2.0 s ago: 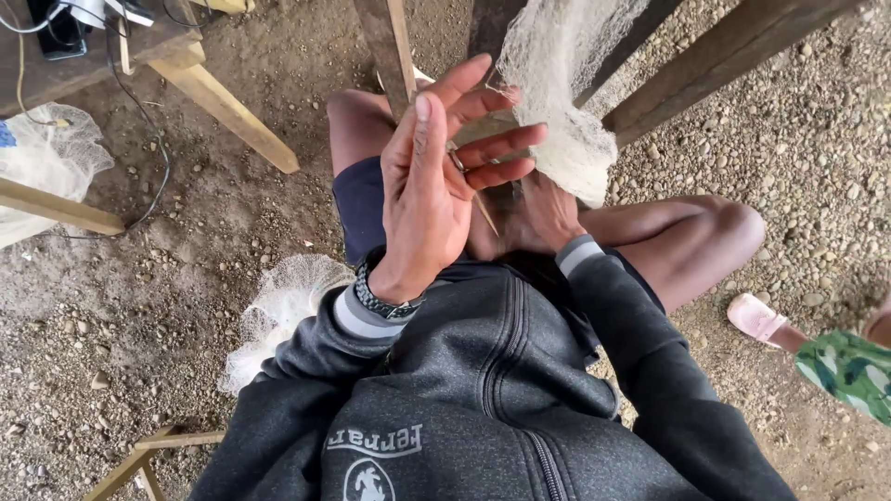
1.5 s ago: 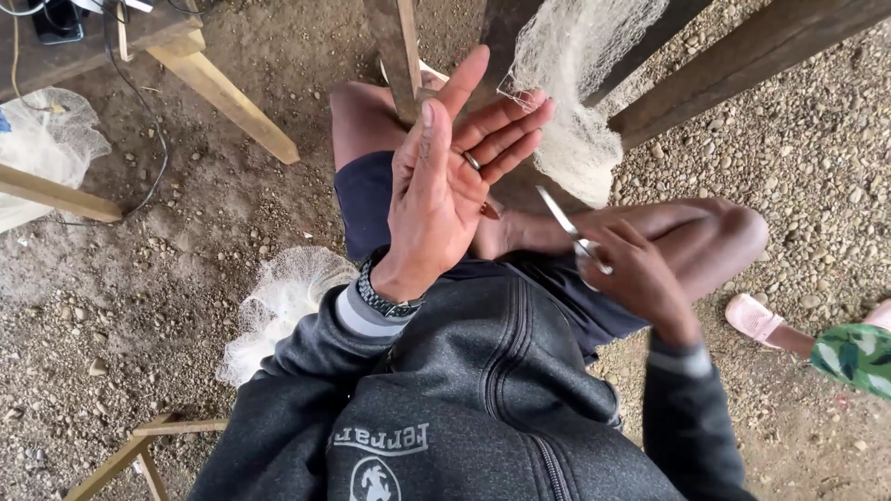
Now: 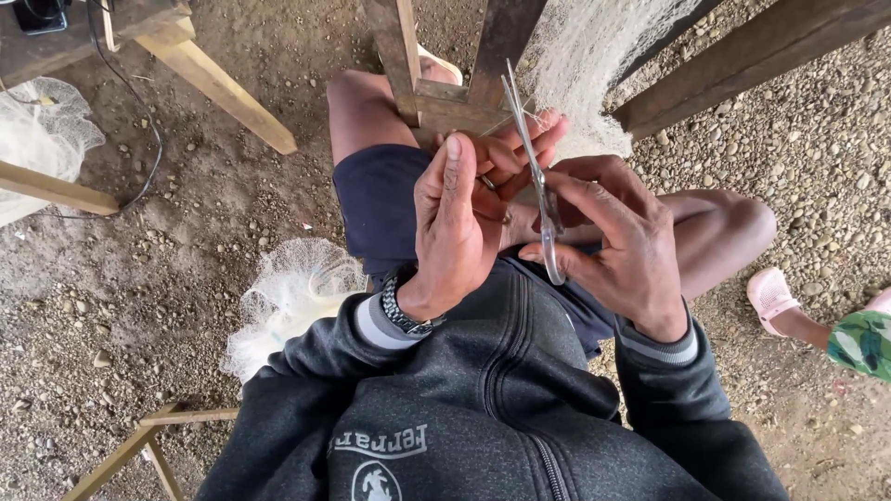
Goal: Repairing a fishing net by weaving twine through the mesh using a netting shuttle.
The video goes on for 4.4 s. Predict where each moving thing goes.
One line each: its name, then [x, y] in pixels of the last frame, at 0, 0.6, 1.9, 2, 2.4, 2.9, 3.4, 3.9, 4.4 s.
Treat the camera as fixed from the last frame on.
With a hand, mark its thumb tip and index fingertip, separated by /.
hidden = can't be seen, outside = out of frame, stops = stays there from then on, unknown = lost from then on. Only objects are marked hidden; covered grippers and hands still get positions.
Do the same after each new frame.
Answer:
wooden netting shuttle: hidden hidden hidden hidden hidden [781, 140] outside outside outside
white fishing net: [585, 70] [582, 70] [614, 96] [627, 100] [654, 76] [635, 113] [782, 160] [750, 161] [758, 147]
left hand: [461, 146]/[512, 181] [460, 148]/[510, 181] [476, 135]/[544, 162] [486, 140]/[551, 169] [547, 164]/[582, 158] [601, 182]/[598, 139] [701, 193]/[691, 184] [706, 102]/[711, 96] [690, 115]/[683, 101]
right hand: [530, 257]/[551, 175] [521, 246]/[542, 174] [530, 196]/[529, 174] [520, 223]/[536, 177] [563, 253]/[540, 238] [639, 145]/[662, 116] outside/[869, 192] [847, 180]/[842, 156] [842, 158]/[843, 147]

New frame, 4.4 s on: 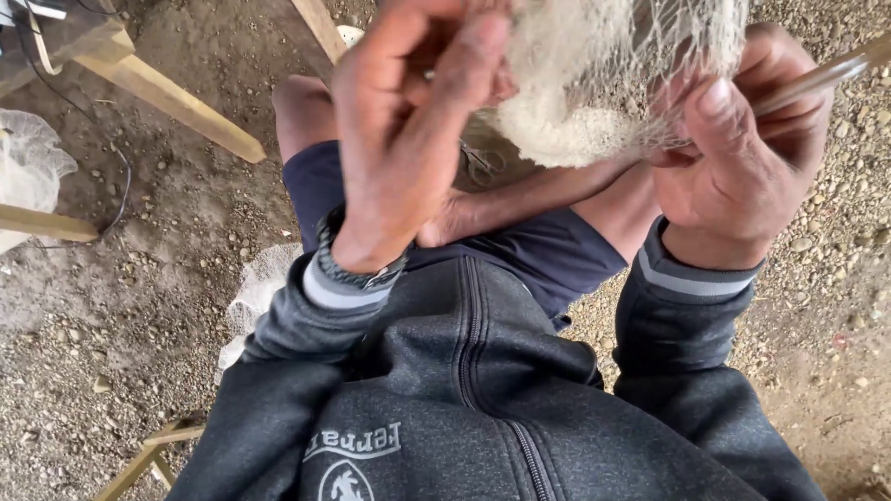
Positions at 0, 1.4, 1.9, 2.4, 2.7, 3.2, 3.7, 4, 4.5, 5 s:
wooden netting shuttle: [805, 86] [811, 65] [836, 47] outside [823, 4] [890, 20] outside outside hidden hidden
white fishing net: [606, 77] [592, 55] [596, 55] [553, 32] [570, 44] [636, 26] [624, 36] [603, 25] stops
left hand: [491, 42]/[499, 32] [420, 12]/outside [428, 31]/outside outside outside [501, 26]/outside [470, 46]/[437, 42] [411, 85]/[395, 53] [389, 86]/[383, 58] [337, 71]/[325, 51]
right hand: [707, 81]/[714, 72] [756, 79]/[736, 50] [754, 90]/[768, 46] [720, 101]/outside [702, 139]/[749, 60] [716, 143]/[763, 60] [738, 164]/[778, 86] [752, 157]/[784, 75] [782, 136]/[799, 57] [824, 136]/[831, 68]

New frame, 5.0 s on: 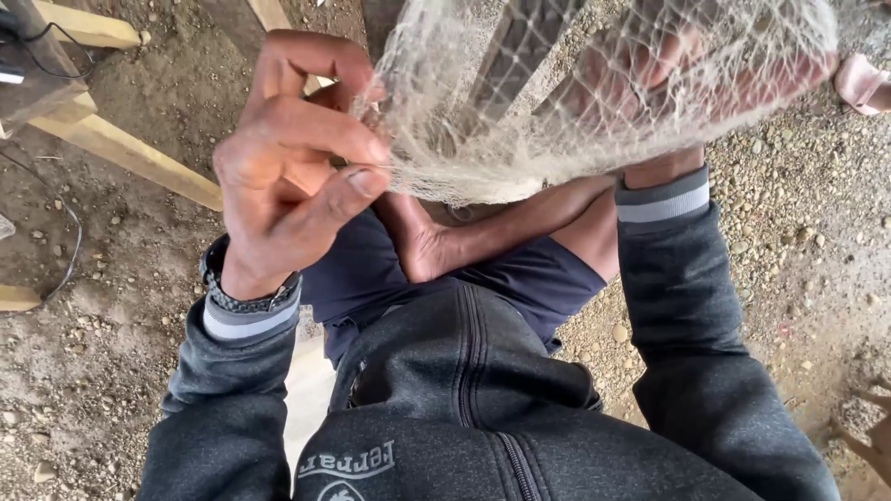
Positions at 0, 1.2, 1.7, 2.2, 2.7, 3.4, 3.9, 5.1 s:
wooden netting shuttle: hidden hidden hidden [623, 206] [648, 192] [685, 191] [683, 194] [662, 183]
white fishing net: [585, 97] [582, 99] [538, 98] [502, 89] [496, 104] [502, 123] [518, 117] [502, 104]
left hand: [384, 167]/[377, 154] [379, 144]/[369, 93] [402, 134]/[386, 82] [428, 168]/[403, 112] [407, 159]/[383, 104] [395, 153]/[376, 97] [429, 144]/[477, 152] [403, 149]/[435, 139]
right hand: [757, 171]/[753, 117] [751, 15]/[715, 1] [726, 74]/[711, 63] [497, 204]/[511, 140] [543, 170]/[551, 166] [603, 163]/[600, 153] [581, 177]/[583, 175] [551, 178]/[562, 174]

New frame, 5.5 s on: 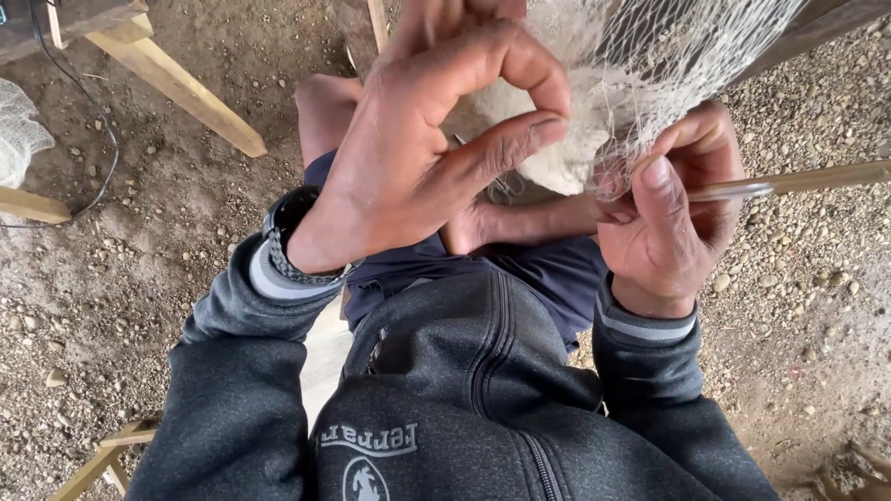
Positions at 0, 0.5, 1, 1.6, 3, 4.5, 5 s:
wooden netting shuttle: [780, 185] [779, 176] [840, 195] [826, 232] [640, 109] [756, 258] [712, 252]
white fishing net: [626, 77] [617, 71] [671, 68] [635, 46] [653, 38] [647, 86] [645, 64]
left hand: [566, 117]/[550, 114] [592, 143]/[582, 135] [630, 158]/[631, 154] [573, 152]/[577, 133] [616, 133]/[617, 140] [605, 165]/[605, 161] [609, 158]/[607, 157]
right hand: [657, 156]/[658, 154] [628, 146]/[633, 126] [663, 136]/[672, 132] [804, 263]/[773, 140] [686, 228]/[709, 130] [694, 200]/[698, 191] [627, 145]/[654, 131]

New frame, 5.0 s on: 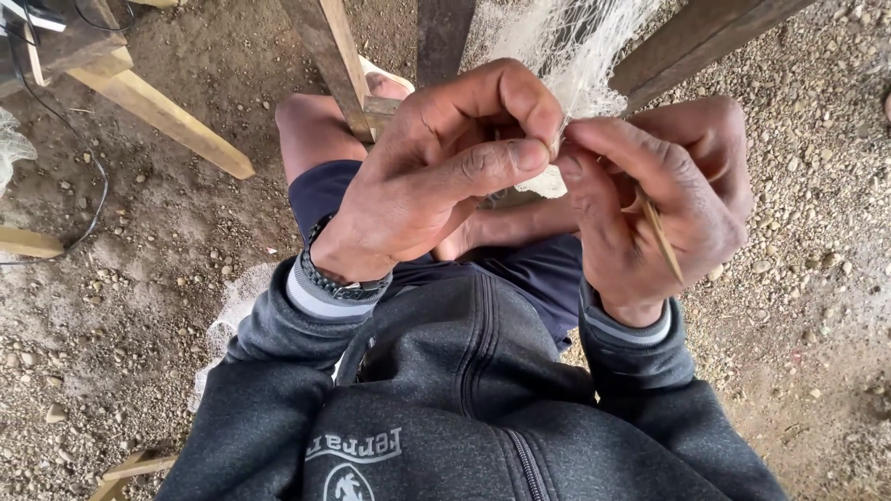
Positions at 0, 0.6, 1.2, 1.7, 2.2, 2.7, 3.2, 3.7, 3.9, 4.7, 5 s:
wooden netting shuttle: [659, 234] [653, 284] [657, 294] [628, 308] [763, 315] [736, 388] [747, 391] [765, 356] [814, 266] [605, 133] [593, 140]
white fishing net: [571, 58] [573, 57] [571, 52] [560, 57] [551, 60] [558, 59] [563, 60] [552, 57] [547, 59] [527, 43] [530, 45]
left hand: [538, 148]/[541, 148] [559, 153]/[563, 134] [549, 157]/[576, 136] [547, 151]/[560, 142] [529, 129]/[561, 133] [539, 127]/[569, 134] [545, 134]/[570, 132] [555, 142]/[552, 143] [536, 143]/[540, 139] [533, 157]/[525, 132] [541, 157]/[531, 134]
right hand: [572, 137]/[594, 122] [581, 189]/[574, 189] [581, 187]/[580, 185] [572, 204]/[575, 194] [880, 416]/[815, 268] [863, 480]/[757, 374] [864, 486]/[770, 376] [830, 412]/[819, 334] [793, 261]/[800, 248] [628, 125]/[631, 119] [610, 129]/[618, 122]

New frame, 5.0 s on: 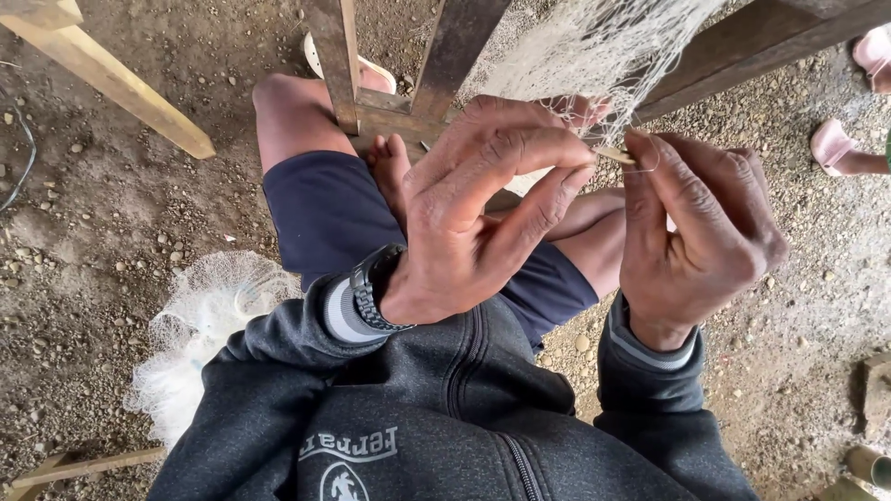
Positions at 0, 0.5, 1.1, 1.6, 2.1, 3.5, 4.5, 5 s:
wooden netting shuttle: [621, 157] [619, 145] [804, 214] outside [687, 202] [700, 309] [721, 208] [640, 342]
white fishing net: [592, 58] [615, 54] [616, 54] [627, 64] [610, 59] [606, 71] stops
left hand: [584, 171]/[583, 149] [599, 173]/[608, 147] [618, 165]/[631, 139] [607, 175]/[615, 160] [604, 175]/[605, 143] [604, 159]/[608, 147] [591, 163]/[599, 146] [591, 170]/[600, 147]
right hand: [637, 148]/[651, 143] [673, 176]/[714, 176] outside/[855, 334] outside [662, 210]/[685, 224] [630, 251]/[616, 224] [675, 155]/[671, 133] [596, 257]/[586, 240]

